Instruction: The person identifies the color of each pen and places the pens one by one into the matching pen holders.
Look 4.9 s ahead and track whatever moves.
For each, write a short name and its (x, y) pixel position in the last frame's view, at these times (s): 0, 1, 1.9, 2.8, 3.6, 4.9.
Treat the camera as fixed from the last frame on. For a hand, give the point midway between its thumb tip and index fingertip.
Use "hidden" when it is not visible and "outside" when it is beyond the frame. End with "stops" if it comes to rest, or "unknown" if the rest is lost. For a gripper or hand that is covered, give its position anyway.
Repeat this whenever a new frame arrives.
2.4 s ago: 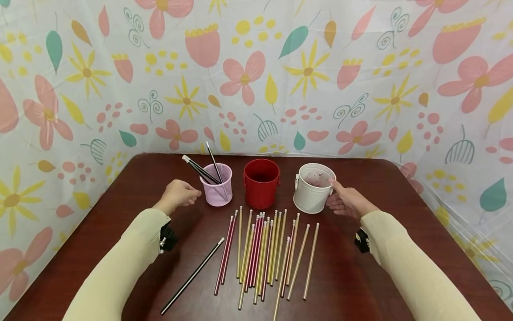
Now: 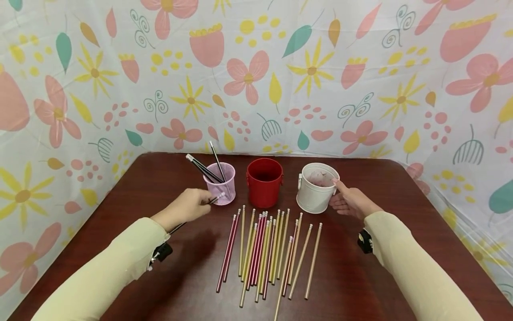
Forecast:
black pencil: (189, 218) (176, 144) (203, 138) (218, 166) (217, 170) (208, 168)
left hand: (218, 206) (190, 132) (210, 122) (226, 156) (225, 163) (212, 167)

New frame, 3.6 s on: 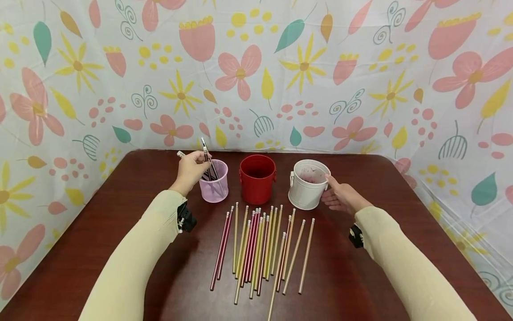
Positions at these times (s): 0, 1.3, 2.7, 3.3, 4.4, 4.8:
black pencil: (210, 168) (201, 165) stops
left hand: (218, 160) (204, 165) (221, 220) (231, 232) (237, 235) (235, 232)

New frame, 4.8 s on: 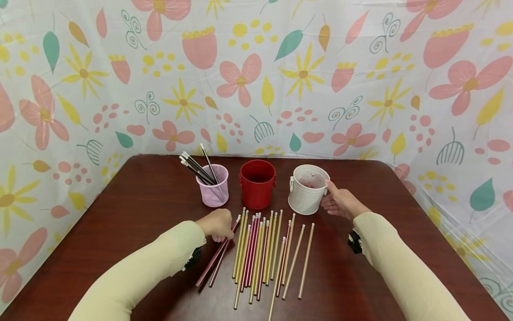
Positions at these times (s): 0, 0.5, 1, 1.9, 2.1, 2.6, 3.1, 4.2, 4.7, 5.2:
red pencil: (216, 254) (224, 244) (239, 216) (238, 161) (239, 151) (249, 138) (252, 147) (254, 172) stops
left hand: (235, 235) (241, 226) (251, 209) (245, 151) (247, 141) (257, 131) (259, 140) (263, 168) (263, 171) (258, 171)

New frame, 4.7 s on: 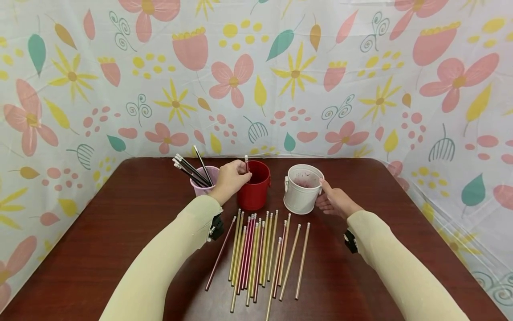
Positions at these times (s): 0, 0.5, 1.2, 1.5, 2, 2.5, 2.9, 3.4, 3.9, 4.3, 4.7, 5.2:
red pencil: (221, 253) (221, 253) (221, 253) (221, 253) (221, 253) (221, 253) (220, 252) (219, 253) (219, 239) (214, 226) (219, 209) (234, 156)
left hand: (257, 172) (252, 172) (243, 175) (238, 191) (227, 230) (224, 240) (233, 245) (232, 241) (230, 229) (226, 216) (230, 198) (239, 154)

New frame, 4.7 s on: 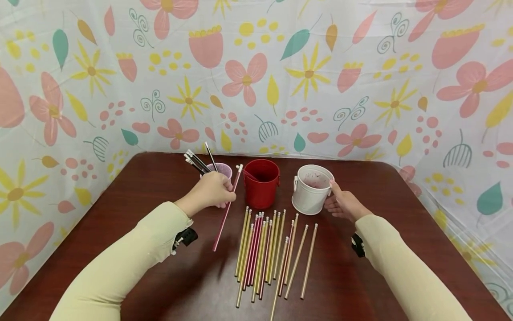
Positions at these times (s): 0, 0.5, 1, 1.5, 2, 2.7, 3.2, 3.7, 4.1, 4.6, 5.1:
red pencil: (228, 206) (246, 154) (258, 144) (257, 163) (258, 172) (255, 175) stops
gold pencil: (242, 242) (242, 242) (242, 242) (242, 242) (242, 242) (242, 242) (242, 242) (242, 242) (240, 244) (237, 242) (240, 222)
left hand: (240, 195) (251, 152) (264, 143) (263, 160) (265, 172) (261, 174) (256, 202) (254, 231) (253, 235) (252, 235) (253, 217)

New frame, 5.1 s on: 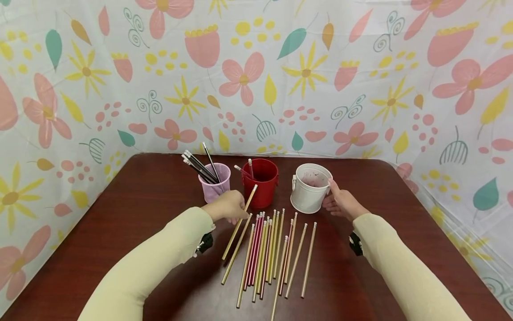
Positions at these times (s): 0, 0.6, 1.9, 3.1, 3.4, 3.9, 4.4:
gold pencil: (240, 222) (272, 179) (293, 172) (303, 181) stops
left hand: (252, 217) (283, 179) (304, 170) (304, 174) (300, 181) (264, 222) (244, 240)

